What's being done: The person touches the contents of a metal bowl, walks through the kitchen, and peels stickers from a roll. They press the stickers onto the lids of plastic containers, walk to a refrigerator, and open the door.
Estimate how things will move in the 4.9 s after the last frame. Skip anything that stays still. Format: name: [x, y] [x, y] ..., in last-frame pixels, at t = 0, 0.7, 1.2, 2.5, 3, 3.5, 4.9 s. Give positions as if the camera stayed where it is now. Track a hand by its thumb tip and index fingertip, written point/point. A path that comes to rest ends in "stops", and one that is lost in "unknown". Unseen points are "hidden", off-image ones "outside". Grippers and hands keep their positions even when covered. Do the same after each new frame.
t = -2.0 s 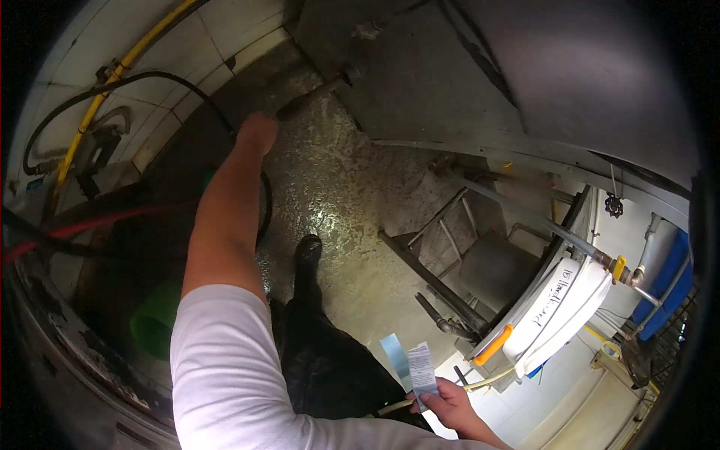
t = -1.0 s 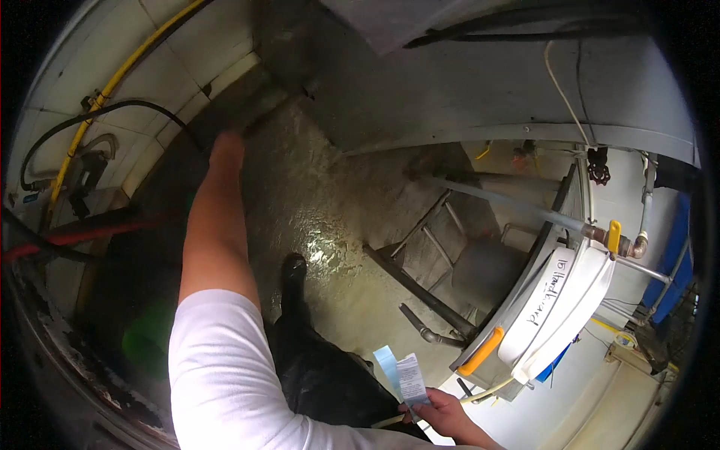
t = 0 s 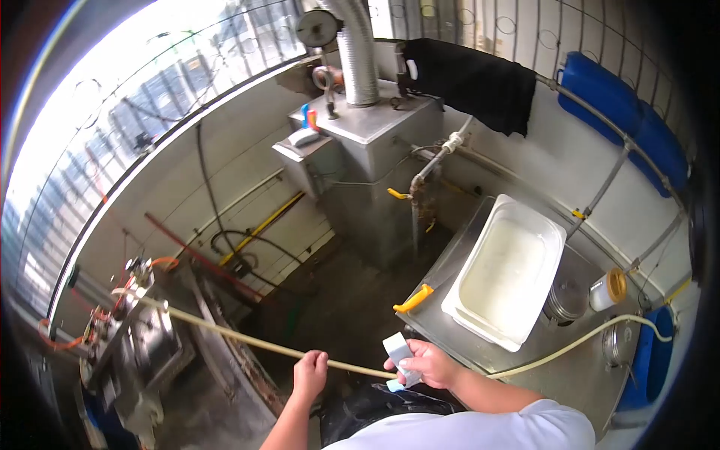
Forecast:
blue-backed strip of stickers: [401, 360] outside outside hidden hidden hidden hidden
left hand: [326, 353]/[324, 354] outside outside unknown
right hand: [401, 362]/[390, 352] outside outside unknown

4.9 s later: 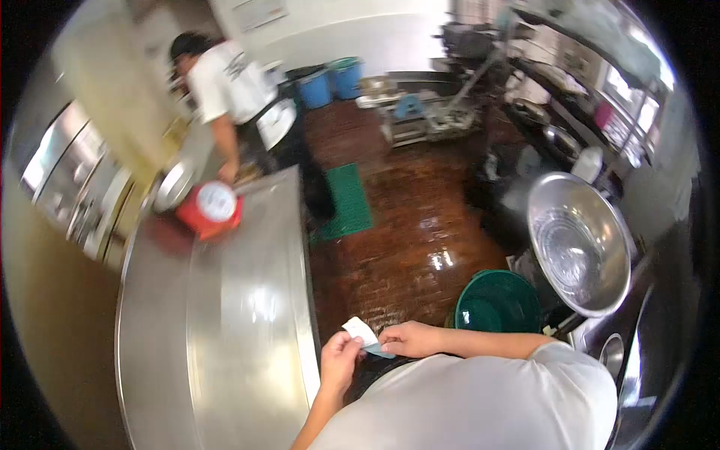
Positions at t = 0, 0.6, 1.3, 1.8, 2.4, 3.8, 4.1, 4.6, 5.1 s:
blue-backed strip of stickers: [367, 337] [383, 139] [329, 87] [338, 57] [324, 52] [416, 24] [437, 25] [473, 28] [500, 33]
left hand: [360, 336]/[359, 338] [385, 131]/[385, 132] [329, 77]/[330, 78] [336, 56]/[336, 58] [326, 51]/[325, 52] [417, 24]/[417, 25] [437, 24]/[437, 25] [473, 27]/[473, 28] [493, 34]/[492, 35]
right hand: [385, 346]/[383, 343] [408, 150]/[408, 154] [347, 80]/[347, 83] [353, 62]/[357, 63] [341, 49]/[342, 52] [416, 23]/[416, 25] [436, 24]/[436, 25] [472, 27]/[473, 28] [500, 32]/[500, 33]

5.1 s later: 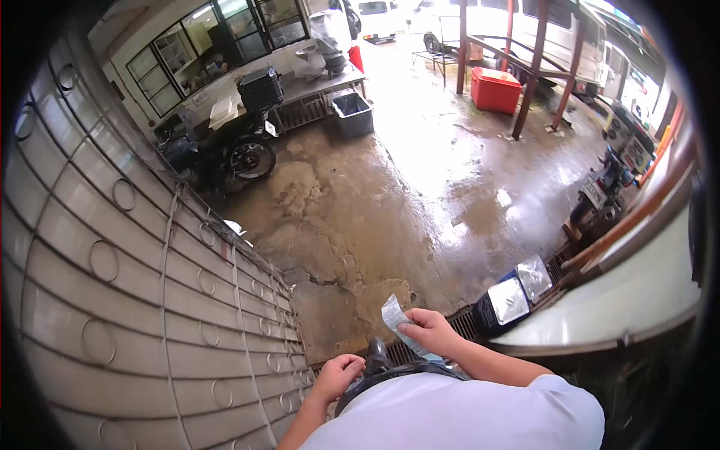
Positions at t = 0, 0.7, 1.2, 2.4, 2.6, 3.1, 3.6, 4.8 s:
blue-backed strip of stickers: [405, 328] [352, 157] [328, 101] [296, 63] [291, 63] [282, 62] [271, 66] [247, 90]
left hand: [361, 358]/[363, 360] [335, 147]/[334, 147] [310, 121]/[308, 125] [269, 53]/[268, 54] [267, 53]/[266, 54] [271, 65]/[269, 68] [262, 92]/[261, 95] [230, 108]/[231, 113]
right hand: [400, 325]/[397, 322] [350, 151]/[350, 155] [319, 100]/[322, 102] [293, 63]/[293, 64] [288, 63]/[288, 65] [280, 62]/[281, 63] [270, 66]/[270, 67] [240, 90]/[241, 91]

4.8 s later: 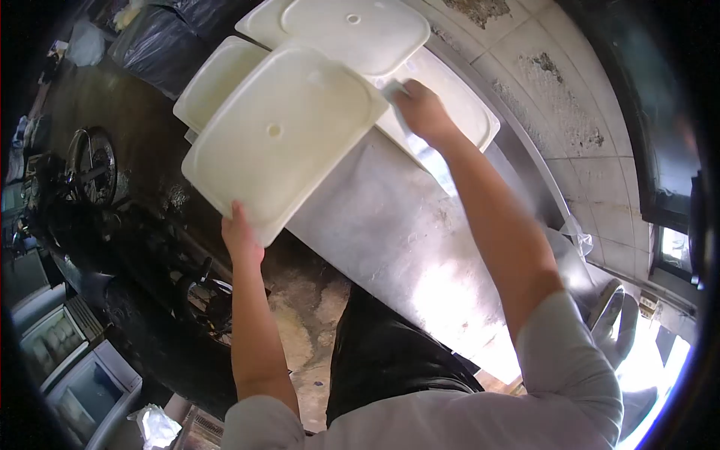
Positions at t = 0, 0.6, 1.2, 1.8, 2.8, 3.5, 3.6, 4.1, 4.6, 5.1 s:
blue-backed strip of stickers: [419, 141] [475, 242] [513, 308] [518, 345] [506, 368] [499, 365] [503, 359] [494, 367] [484, 361] [479, 359]
white lidded plastic container: [279, 135] [369, 242] [442, 265] stops
small white label sticker: hidden hidden hidden hidden hidden hidden hidden [473, 353] [475, 326] [469, 329]
left hand: [235, 197]/[237, 198] [288, 269]/[286, 265] [387, 250]/[373, 249] [516, 435]/[523, 420] [507, 365]/[517, 358] [497, 361]/[502, 357] [496, 361]/[501, 358] [486, 356]/[487, 355] [490, 352]/[496, 347] [483, 337]/[480, 335]
right hand: [394, 94]/[398, 94] [474, 234]/[473, 233] [516, 309]/[510, 310] [520, 348]/[517, 339] [504, 369]/[503, 358] [499, 366]/[499, 357] [500, 366]/[499, 358] [498, 366]/[496, 360] [490, 353]/[489, 342] [486, 353]/[486, 345]

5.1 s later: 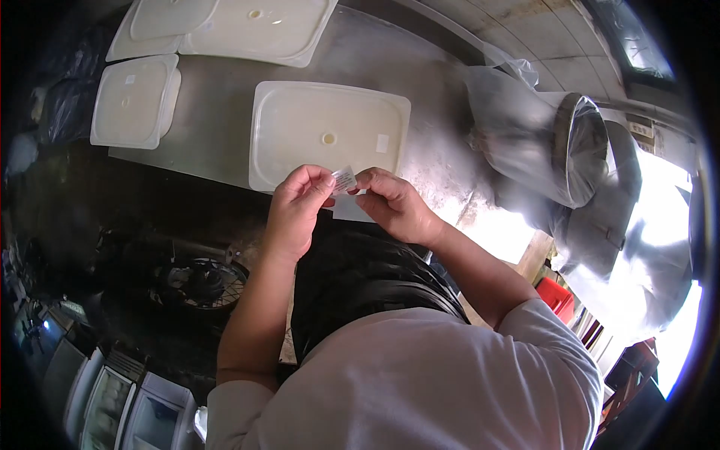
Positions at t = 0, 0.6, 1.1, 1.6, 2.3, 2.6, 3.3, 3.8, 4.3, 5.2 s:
blue-backed strip of stickers: [351, 207] [354, 215] [351, 232] [363, 222] [401, 238] [394, 223] [364, 211] [337, 180] [312, 189] [292, 200]
white lidded plastic container: [328, 138] [328, 138] [328, 138] [328, 138] [371, 141] [400, 150] stops
white lidded plastic container: [257, 22] [257, 22] [257, 22] [257, 22] [257, 22] [257, 17] [272, 60] [276, 78] stops
small white label sticker: [343, 180] [322, 157] [299, 112] [303, 111] [397, 120] stops
left hand: [327, 173]/[333, 174] [309, 152]/[306, 154] [296, 107]/[288, 106] [312, 132]/[302, 109] [314, 102]/[306, 105] [287, 49]/[293, 62] [290, 104]/[292, 109] [299, 172]/[323, 185] [298, 183]/[290, 171] [272, 175]/[267, 168]
right hand: [360, 197]/[350, 186] [339, 182]/[342, 185] [353, 215]/[358, 208] [370, 207]/[372, 198] [404, 234]/[403, 237] [403, 216]/[401, 219] [373, 214]/[371, 215] [345, 188]/[335, 179] [319, 191]/[316, 186] [291, 181]/[290, 175]

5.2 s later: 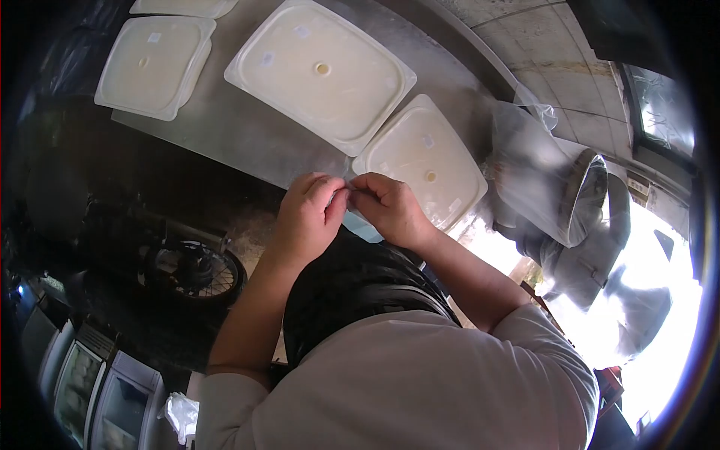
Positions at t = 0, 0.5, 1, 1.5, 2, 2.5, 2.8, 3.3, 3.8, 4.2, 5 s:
blue-backed strip of stickers: [357, 216] [347, 193] [345, 195] [332, 192] [351, 206] [350, 204] [346, 204] [333, 209] [318, 201] [365, 247] [405, 288]
white lidded plastic container: [152, 66] [152, 66] [152, 66] [152, 66] [152, 66] [152, 66] [152, 66] [158, 76] [165, 105] [165, 112] [165, 112]
small white label sticker: hidden [327, 178] [320, 151] [311, 150] [283, 76] stops
left hand: [341, 187]/[338, 180] [317, 174]/[314, 171] [333, 175]/[332, 167] [293, 144]/[292, 146] [274, 67]/[269, 71] [290, 90]/[280, 74] [216, 87]/[195, 96] [174, 115]/[171, 125] [192, 150]/[188, 160] [320, 210]/[339, 216] [334, 248]/[324, 237]
right hand: [356, 196]/[352, 188] [354, 191]/[348, 175] [341, 175]/[329, 148] [343, 178]/[331, 163] [360, 205]/[350, 191] [359, 203]/[350, 190] [353, 200]/[348, 189] [337, 199]/[335, 192] [335, 191]/[322, 175] [377, 224]/[362, 222] [441, 312]/[430, 301]

